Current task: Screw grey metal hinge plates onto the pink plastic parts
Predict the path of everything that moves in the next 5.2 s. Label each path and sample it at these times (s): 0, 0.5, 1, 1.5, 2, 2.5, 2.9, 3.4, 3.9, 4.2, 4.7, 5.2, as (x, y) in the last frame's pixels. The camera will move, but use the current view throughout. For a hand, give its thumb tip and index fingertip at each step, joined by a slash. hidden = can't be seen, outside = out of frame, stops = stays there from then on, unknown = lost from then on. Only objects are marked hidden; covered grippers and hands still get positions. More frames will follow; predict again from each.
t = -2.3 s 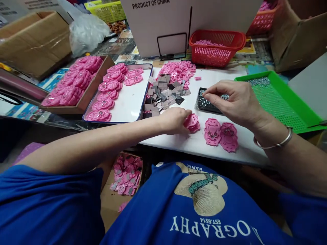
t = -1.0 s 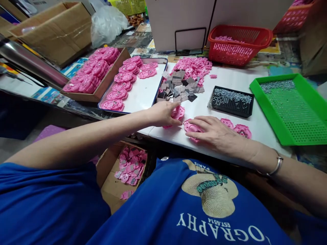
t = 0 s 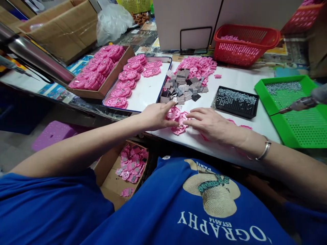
pink plastic shell: (173, 114) (166, 106) (176, 114) (175, 117) (176, 118) (179, 118) (176, 119) stops
pink plastic shell: (180, 125) (178, 125) (191, 126) stops
pink plastic shell: (245, 130) (245, 130) (245, 130) (247, 138) (253, 145) (248, 144) (246, 142) (248, 140) (245, 145) stops
grey hinge plate: hidden hidden hidden hidden hidden hidden hidden hidden hidden hidden (197, 86) (223, 108)
left hand: (177, 124)/(174, 105) (171, 114)/(164, 97) (184, 120)/(177, 107) (184, 121)/(177, 109) (188, 117)/(182, 103) (192, 117)/(191, 109) (175, 113)/(175, 107) (178, 101)/(178, 97) (180, 101)/(182, 95) (182, 93)/(179, 91) (186, 86)/(188, 80) (210, 111)/(211, 108)
right hand: (193, 127)/(183, 125) (183, 125)/(169, 125) (205, 120)/(189, 120) (240, 145)/(248, 127) (257, 157)/(266, 136) (267, 145)/(251, 129) (256, 139)/(260, 119) (238, 129)/(235, 118) (187, 98)/(188, 93) (186, 95)/(190, 91) (198, 91)/(198, 84) (223, 105)/(218, 104)

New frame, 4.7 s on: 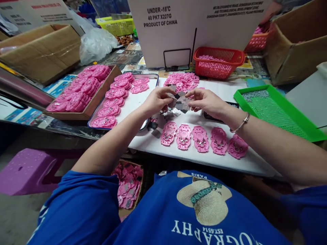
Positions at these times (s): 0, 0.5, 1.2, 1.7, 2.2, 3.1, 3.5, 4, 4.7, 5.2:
grey hinge plate: hidden (195, 124) (156, 125) (164, 134) (165, 134) stops
grey hinge plate: (185, 101) (211, 121) (185, 136) stops
grey hinge plate: hidden hidden hidden hidden hidden (152, 127) (151, 127) (175, 135) (202, 142) (203, 141)
left hand: (174, 101)/(176, 96) (200, 124)/(201, 120) (158, 122)/(152, 121) (168, 130)/(162, 130) (172, 133)/(167, 136) (154, 129)/(153, 125) (156, 132)/(155, 121) (175, 139)/(179, 120) (164, 109)/(165, 103) (174, 112)/(178, 110)
right hand: (187, 105)/(185, 98) (211, 118)/(206, 117) (185, 136)/(183, 131) (180, 130)/(180, 129) (166, 137)/(165, 130) (167, 132)/(169, 134) (166, 128)/(166, 128) (175, 136)/(171, 135) (200, 140)/(204, 140) (184, 106)/(182, 105)

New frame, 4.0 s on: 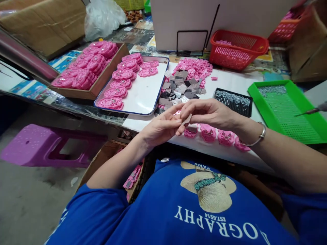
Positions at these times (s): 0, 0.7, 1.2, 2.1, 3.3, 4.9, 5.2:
grey hinge plate: (187, 119) (209, 132) stops
dark grey hinge plate: hidden hidden (192, 97) (220, 115) (247, 140) (257, 141) (250, 143)
left hand: (187, 123)/(190, 106) (174, 94)/(176, 88) (182, 100)/(186, 99) (209, 106)/(210, 96) (237, 147)/(249, 145) (247, 143)/(253, 140) (247, 145)/(240, 147)
right hand: (187, 120)/(183, 119) (208, 130)/(211, 131) (194, 94)/(192, 93) (224, 112)/(218, 114) (251, 149)/(240, 142) unknown

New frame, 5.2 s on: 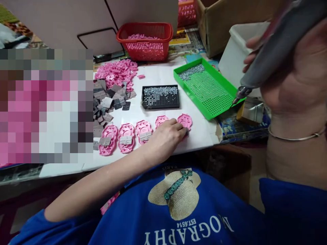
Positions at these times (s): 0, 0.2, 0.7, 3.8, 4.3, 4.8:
dark grey hinge plate: (186, 131) (193, 131) (196, 130) stops
grey electric screwdriver: (284, 44) (281, 32) (267, 26) hidden hidden (263, 63)
left hand: (183, 134)/(180, 138) (190, 134)/(189, 136) (193, 133)/(195, 132) (193, 137)/(194, 132) (191, 137)/(193, 133) (190, 137)/(192, 134)
right hand: (322, 17)/(280, 17) (290, 22)/(269, 16) (228, 47)/(239, 39) unknown

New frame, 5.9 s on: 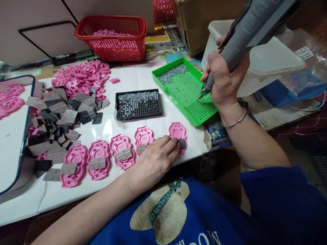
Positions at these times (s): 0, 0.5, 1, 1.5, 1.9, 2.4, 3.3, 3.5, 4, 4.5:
grey electric screwdriver: (243, 37) (247, 30) (227, 106) (215, 120) (214, 119) (218, 118) (262, 16) (254, 24) (253, 23) (252, 22)
right hand: (210, 52)/(217, 43) (209, 54)/(220, 44) (242, 69)/(207, 87) (195, 126)/(199, 99) (189, 130)/(193, 100) (187, 128)/(194, 108) (218, 44)/(227, 34) (212, 50)/(222, 40) (212, 52)/(221, 44) (211, 54)/(222, 46)

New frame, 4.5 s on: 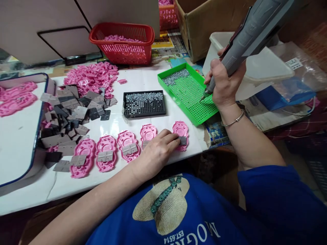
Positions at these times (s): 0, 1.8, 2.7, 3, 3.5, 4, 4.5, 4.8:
grey electric screwdriver: (246, 37) (223, 115) (229, 117) (240, 97) (256, 35) (252, 37) (248, 50) (226, 96)
left hand: (176, 144)/(181, 144) (180, 144)/(179, 145) (179, 144)/(177, 148) (179, 145)/(177, 147) (177, 145)/(179, 145) (177, 145)/(179, 144) (175, 148)/(179, 143) (176, 164)/(182, 154)
right hand: (213, 62)/(222, 55) (200, 121)/(202, 95) (187, 137)/(191, 120) (204, 110)/(203, 88) (216, 59)/(229, 50) (215, 60)/(226, 54) (225, 47)/(238, 41) (204, 91)/(206, 73)

